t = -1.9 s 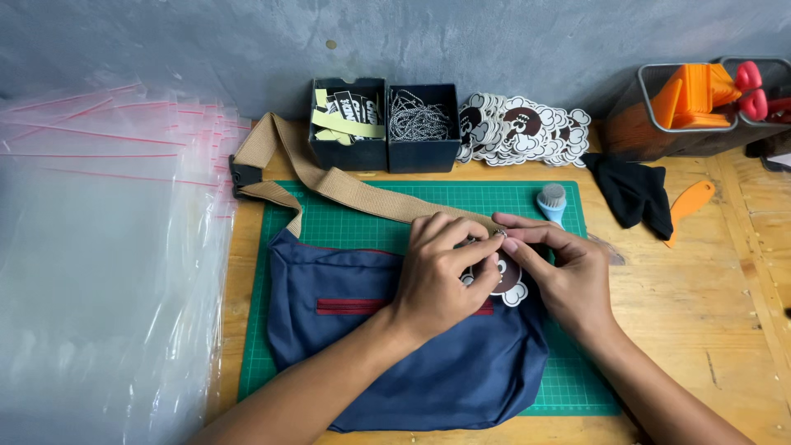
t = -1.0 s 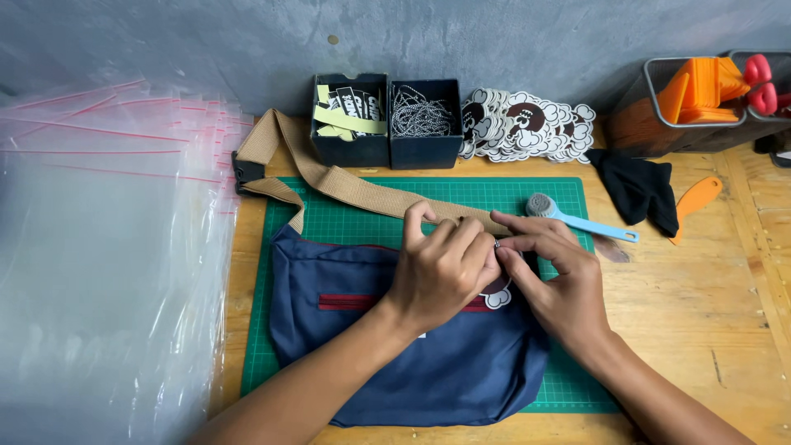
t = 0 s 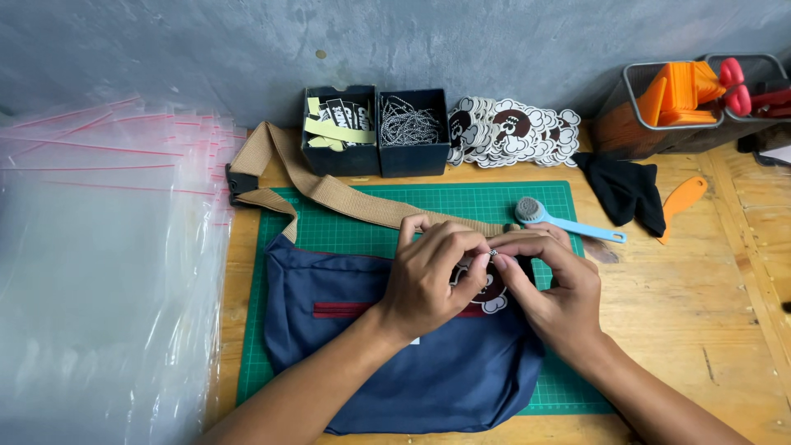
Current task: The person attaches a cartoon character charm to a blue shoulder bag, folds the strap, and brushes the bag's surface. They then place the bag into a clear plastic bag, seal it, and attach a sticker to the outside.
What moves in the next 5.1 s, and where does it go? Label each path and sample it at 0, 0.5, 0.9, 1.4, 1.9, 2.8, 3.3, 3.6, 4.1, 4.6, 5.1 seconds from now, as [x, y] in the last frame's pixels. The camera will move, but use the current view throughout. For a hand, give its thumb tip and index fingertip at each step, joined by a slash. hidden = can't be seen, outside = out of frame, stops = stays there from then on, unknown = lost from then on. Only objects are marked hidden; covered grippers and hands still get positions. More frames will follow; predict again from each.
cartoon skull-and-crossbones charm: [483, 282] [484, 283] [491, 290] [488, 296] [478, 290] [475, 288] [487, 287] [516, 292] [476, 319] [430, 360] [430, 360]
left hand: [486, 252]/[487, 248] [489, 256]/[495, 247] [496, 259]/[486, 258] [496, 260]/[486, 268] [489, 255]/[486, 258] [495, 248]/[492, 246] [466, 227]/[469, 221] [462, 210]/[453, 238] [450, 389]/[427, 306] [442, 406]/[412, 302] [381, 363]/[345, 304]
right hand: [492, 254]/[495, 254] [494, 261]/[501, 260] [502, 255]/[511, 254] [511, 245]/[518, 245] [516, 231]/[520, 230] [482, 262]/[491, 267] [491, 266]/[490, 238] [512, 249]/[501, 241] [465, 320]/[448, 285] [435, 399]/[414, 295] [441, 423]/[410, 311]

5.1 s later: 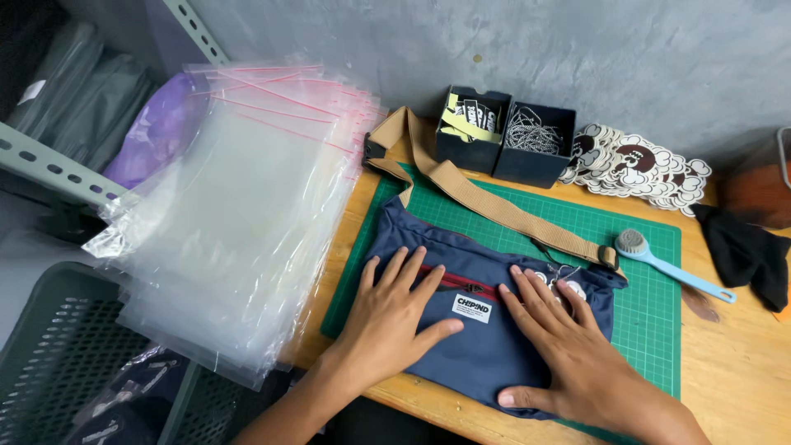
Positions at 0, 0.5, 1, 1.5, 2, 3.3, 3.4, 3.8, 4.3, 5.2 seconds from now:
navy blue shoulder bag with tan strap: [482, 309] [482, 309] [476, 319] [473, 334] [474, 333] [491, 337] [491, 338] [498, 349] stops
left hand: [461, 325]/[441, 268] [440, 186]/[438, 189] [408, 174]/[389, 183] [401, 176]/[378, 205] [405, 173]/[389, 201] [428, 175]/[443, 160] [431, 184]/[439, 171] [460, 218]/[477, 208] [499, 229]/[469, 233] [463, 232]/[439, 213]
right hand: [495, 403]/[500, 289] [631, 252]/[623, 232] [575, 273]/[576, 240] [567, 282]/[577, 271] [449, 209]/[451, 145] [551, 175]/[544, 178] [556, 172]/[551, 190] [559, 169]/[543, 187] [498, 188]/[502, 148] [569, 236]/[562, 234]

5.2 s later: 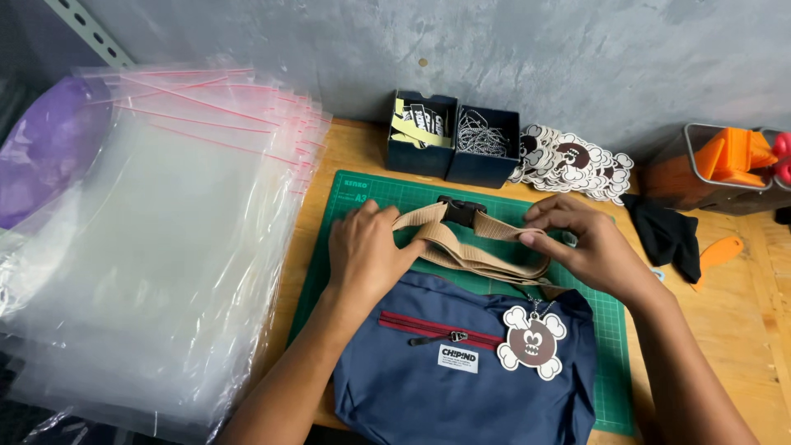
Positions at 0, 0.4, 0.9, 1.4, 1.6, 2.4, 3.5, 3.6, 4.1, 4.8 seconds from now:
left hand: [421, 243]/[394, 224] [426, 250]/[443, 198] [452, 256]/[443, 239] [441, 252]/[450, 216] [432, 250]/[448, 206] [416, 240]/[435, 225] [441, 254]/[457, 227] [435, 249]/[457, 227] [455, 295]/[457, 272] [453, 289]/[462, 270]
right hand: [526, 240]/[518, 237] [507, 304]/[500, 221] [511, 261]/[512, 254] [517, 260]/[514, 253] [518, 267]/[502, 240] [517, 262]/[518, 241] [491, 269]/[487, 235] [497, 264]/[491, 236] [520, 250]/[509, 226] [499, 261]/[498, 231]

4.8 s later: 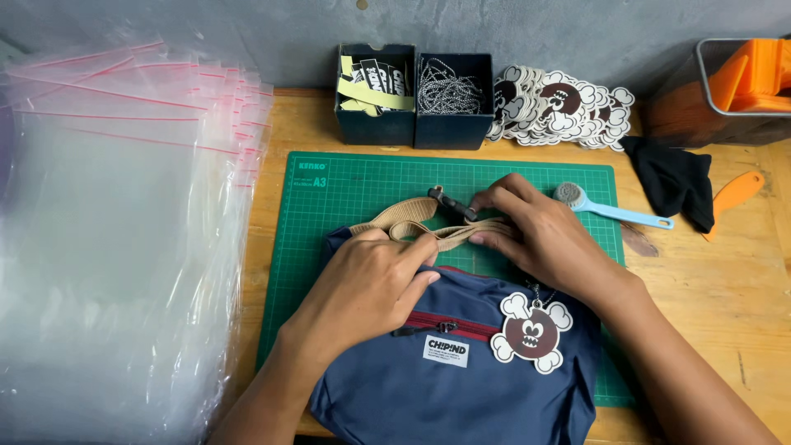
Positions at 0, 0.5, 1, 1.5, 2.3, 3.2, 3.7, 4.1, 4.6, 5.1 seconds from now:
navy blue shoulder bag with tan strap: [455, 354] [451, 378] [454, 383] [441, 359] [457, 347] [462, 338] [438, 312] [442, 305] [441, 305] [445, 325]
light blue brush: [611, 211] [611, 211] [611, 211] [611, 211] [611, 211] [611, 211] [611, 211] [611, 211] [634, 197] [627, 179]
left hand: [424, 280]/[432, 257] [448, 311]/[397, 296] [477, 288]/[418, 291] [450, 253]/[392, 270] [434, 280]/[401, 270] [419, 249]/[402, 238] [406, 230]/[381, 231] [414, 228]/[389, 230] [409, 217]/[382, 220] [440, 251]/[430, 231]
right hand: [476, 238]/[472, 204] [483, 281]/[474, 264] [476, 360]/[488, 365] [489, 323]/[536, 322] [500, 249]/[551, 263] [433, 258]/[433, 260] [427, 191]/[422, 190] [511, 228]/[514, 215] [526, 203]/[507, 211] [514, 223]/[509, 220]

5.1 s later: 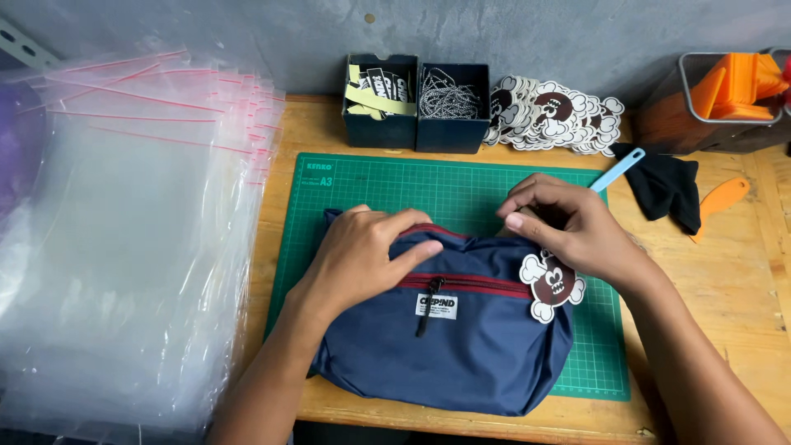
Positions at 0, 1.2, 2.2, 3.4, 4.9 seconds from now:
navy blue shoulder bag with tan strap: [440, 315] [441, 324] [449, 327] [446, 334] [446, 272]
left hand: [436, 245]/[427, 227] [424, 261]/[404, 271] [426, 248]/[417, 255] [424, 238]/[391, 240] [437, 273]/[434, 206]
right hand: [506, 221]/[502, 218] [504, 234]/[519, 256] [535, 255]/[521, 256] [515, 298]/[521, 282] [438, 274]/[450, 207]

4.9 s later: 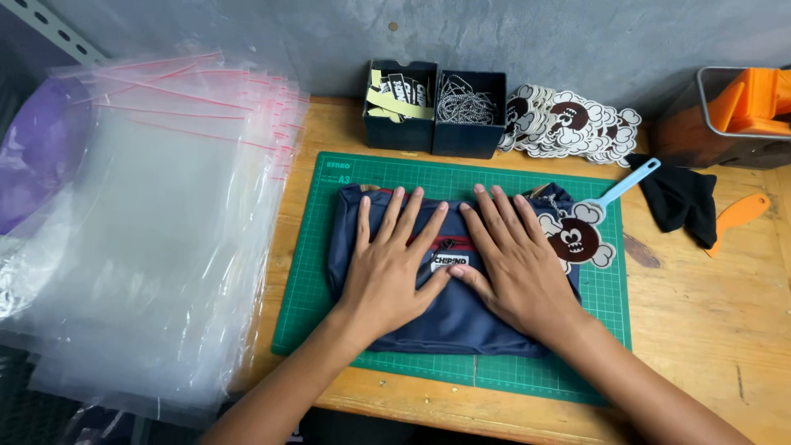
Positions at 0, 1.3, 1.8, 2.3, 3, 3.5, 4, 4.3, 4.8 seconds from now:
cartoon skull-and-crossbones charm: [575, 239] [575, 239] [576, 244] [526, 229] stops
left hand: [447, 270]/[447, 205] [460, 302]/[440, 213] [466, 323]/[442, 209] [458, 295]/[439, 202] [456, 291]/[436, 197] [455, 295]/[435, 198] [456, 309]/[438, 202] [454, 338]/[456, 259] [456, 344]/[441, 356]
right hand: [447, 271]/[461, 207] [563, 205]/[563, 164] [583, 207]/[570, 185] [461, 340]/[466, 329] [449, 336]/[461, 332] [436, 380]/[449, 363] [459, 359]/[469, 351] [475, 303]/[470, 295] [488, 286]/[463, 274]

